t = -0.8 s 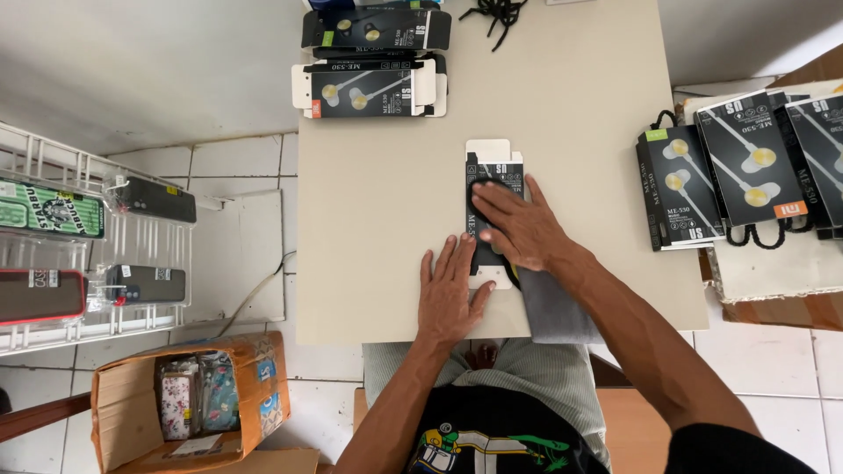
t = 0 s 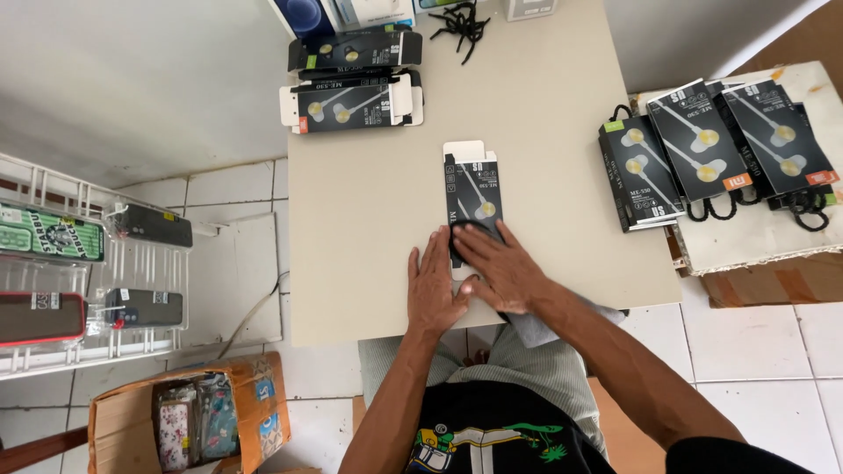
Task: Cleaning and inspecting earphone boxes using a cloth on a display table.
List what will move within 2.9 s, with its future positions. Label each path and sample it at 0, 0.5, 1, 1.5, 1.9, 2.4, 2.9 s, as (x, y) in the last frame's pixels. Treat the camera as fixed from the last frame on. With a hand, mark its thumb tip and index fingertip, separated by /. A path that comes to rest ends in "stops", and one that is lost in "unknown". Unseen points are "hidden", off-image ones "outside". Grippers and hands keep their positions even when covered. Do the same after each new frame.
grey cloth with black and yellow trim: (540, 309) (526, 286) (537, 271) (548, 265) (549, 263) (539, 287) (530, 316)
left hand: (477, 277)/(446, 230) (474, 279)/(467, 244) (484, 286)/(469, 250) (506, 274)/(482, 236) (498, 252)/(494, 248) (425, 270)/(422, 260) (483, 269)/(478, 242)
right hand: (458, 289)/(451, 243) (510, 244)/(480, 229) (499, 203)/(495, 177) (538, 188)/(550, 165) (539, 187)/(551, 164) (542, 218)/(541, 197) (537, 246)/(529, 227)

